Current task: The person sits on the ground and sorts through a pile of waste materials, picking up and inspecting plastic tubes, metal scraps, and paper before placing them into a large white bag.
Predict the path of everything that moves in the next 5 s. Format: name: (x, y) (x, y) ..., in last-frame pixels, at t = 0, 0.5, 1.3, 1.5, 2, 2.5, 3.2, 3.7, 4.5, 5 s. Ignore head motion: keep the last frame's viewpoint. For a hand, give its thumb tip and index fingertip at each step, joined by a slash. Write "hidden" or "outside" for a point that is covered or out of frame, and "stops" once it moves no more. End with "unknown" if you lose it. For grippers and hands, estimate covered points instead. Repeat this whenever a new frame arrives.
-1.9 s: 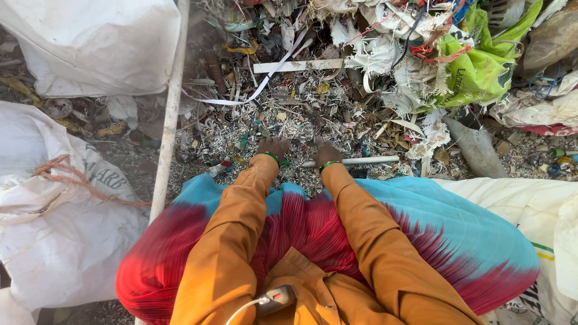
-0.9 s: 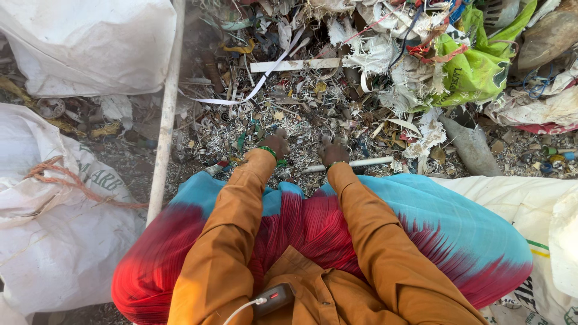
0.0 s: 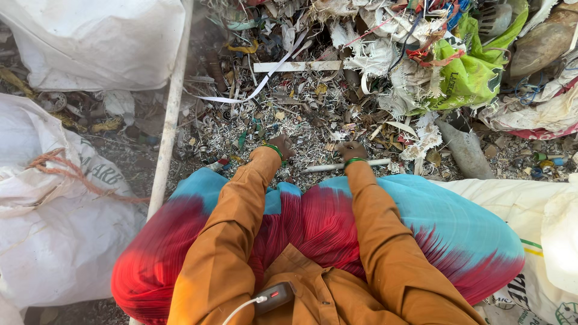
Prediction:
left hand: (297, 151)/(290, 141) (283, 139)/(277, 131) (281, 152)/(290, 137) (297, 160)/(301, 150) (235, 133)/(228, 118) (265, 131)/(264, 125) (264, 145)/(266, 141) (254, 150)/(253, 149) (258, 154)/(261, 147) (242, 126)/(232, 117)
right hand: (340, 147)/(342, 147) (354, 140)/(362, 141) (308, 138)/(310, 130) (331, 130)/(335, 131) (319, 128)/(311, 119) (285, 129)/(277, 112) (319, 144)/(319, 142) (301, 149)/(300, 142) (304, 147)/(314, 142) (284, 148)/(285, 143)

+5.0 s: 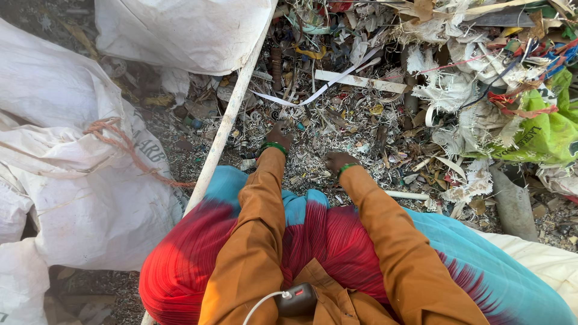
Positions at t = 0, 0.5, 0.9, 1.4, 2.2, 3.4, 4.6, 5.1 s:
flat white plastic strip: (360, 81) (360, 81) (360, 81) (360, 81) (360, 81) (360, 81) (341, 133) (339, 115)
left hand: (292, 135)/(284, 123) (296, 132)/(285, 122) (261, 127)/(252, 125) (281, 120)/(279, 118) (303, 124)/(301, 121) (300, 130)/(302, 135) (364, 179)/(354, 179) (369, 183)/(365, 182)
right hand: (328, 166)/(329, 160) (366, 151)/(369, 150) (343, 161)/(350, 165) (347, 176)/(352, 174) (336, 140)/(334, 122) (355, 153)/(354, 129) (366, 171)/(356, 184) (374, 186)/(352, 192)

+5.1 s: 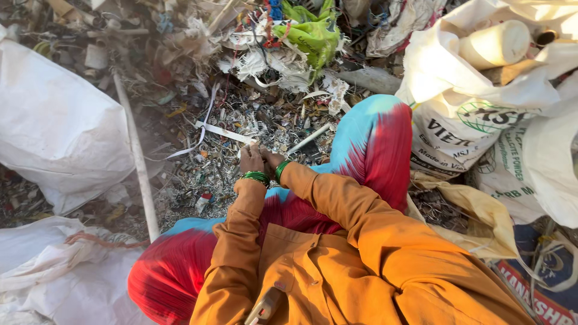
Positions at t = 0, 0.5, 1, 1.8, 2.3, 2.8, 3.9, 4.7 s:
short white plastic tube: (309, 139) (309, 139) (309, 139) (309, 139) (309, 139) (239, 111) (218, 159) (224, 152)
flat white plastic strip: (227, 134) (227, 134) (227, 134) (227, 134) (227, 134) (227, 134) (213, 167) (196, 175)
handful of small plastic scraps: (256, 147) (310, 99) hidden hidden hidden hidden hidden hidden
left hand: (253, 147)/(256, 150) (284, 154)/(267, 133) (252, 158)/(245, 156) (235, 180)/(226, 175) (212, 180)/(204, 177) (199, 172)/(186, 171) (195, 167)/(180, 166) (173, 170)/(157, 171)
right hand: (259, 146)/(255, 162) (311, 92)/(295, 109) outside (281, 152)/(279, 141) (296, 141)/(291, 134) (261, 116)/(263, 104) (246, 159)/(234, 153) (249, 155)/(244, 150)

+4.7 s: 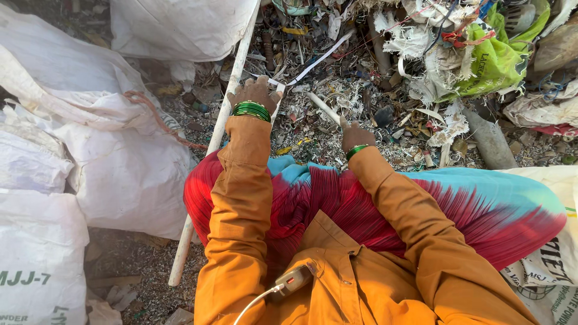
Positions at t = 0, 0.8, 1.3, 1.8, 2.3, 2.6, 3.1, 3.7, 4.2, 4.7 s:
short white plastic tube: (329, 111) (312, 133) (302, 142) (321, 122) (327, 137) (361, 136) (370, 156) (352, 165) (350, 137) (364, 114)
flat white plastic strip: (275, 103) (234, 106) (237, 116) stops
left hand: (281, 94)/(265, 83) (284, 100)/(269, 87) (287, 106)/(274, 91) (291, 109)/(277, 94) (296, 113)/(283, 98) (301, 117)/(289, 104) (311, 124)/(297, 109) (312, 127)/(299, 109) (309, 126)/(298, 112) (307, 128)/(295, 113)
right hand: (346, 132)/(343, 122) (343, 153)/(332, 138) (335, 160)/(325, 144) (345, 149)/(340, 133) (355, 159)/(349, 146) (371, 153)/(372, 150) (376, 175)/(380, 168) (374, 182)/(371, 175) (362, 156)/(363, 147) (372, 129)/(372, 137)

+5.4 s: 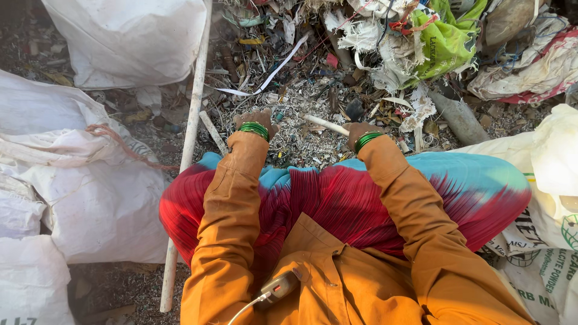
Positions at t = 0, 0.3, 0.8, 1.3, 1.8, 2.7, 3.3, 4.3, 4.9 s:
short white plastic tube: (331, 125) (307, 137) (302, 118) stops
handful of small white and brown scraps: hidden hidden hidden hidden hidden hidden hidden (275, 115) (290, 120)
left hand: (279, 128)/(266, 118) (278, 129)/(267, 116) (275, 138)/(268, 128) (276, 140)/(270, 127) (280, 144)/(274, 132) (281, 143)/(276, 131) (282, 142)/(277, 131) (267, 105)/(272, 109) (285, 107)/(293, 109)
right hand: (351, 141)/(342, 128) (333, 141)/(324, 131) (306, 127)/(304, 112) (305, 114)/(304, 115) (313, 84)/(318, 86) (301, 117)/(303, 117) (310, 84)/(315, 81) (279, 110)/(280, 111) (320, 88)/(328, 71)

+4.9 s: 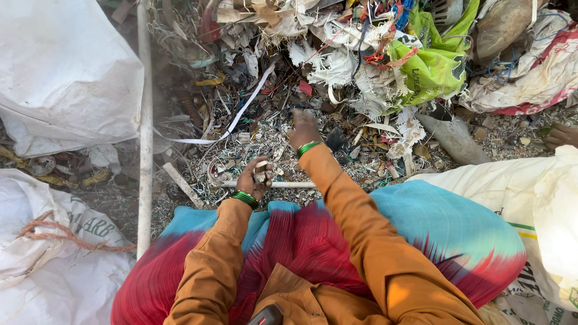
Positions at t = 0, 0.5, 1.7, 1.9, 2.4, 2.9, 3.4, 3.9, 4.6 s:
handful of small white and brown scraps: (263, 172) (263, 173) (257, 171) (260, 170) (261, 169) (258, 167) (258, 165) (266, 161) (284, 174)
left hand: (254, 159)/(265, 159) (258, 163)/(266, 160) (250, 159)/(259, 161) (254, 160)/(261, 163) (256, 159)/(263, 163) (255, 158)/(262, 162) (254, 158)/(261, 162) (261, 154)/(269, 158) (272, 165)/(281, 163)
right hand: (291, 132)/(297, 111) (287, 136)/(291, 118) (290, 131)/(288, 109) (292, 134)/(282, 114) (297, 133)/(290, 121) (305, 121)/(305, 107) (258, 137)/(254, 131) (320, 160)/(326, 152) (294, 168)/(302, 163)

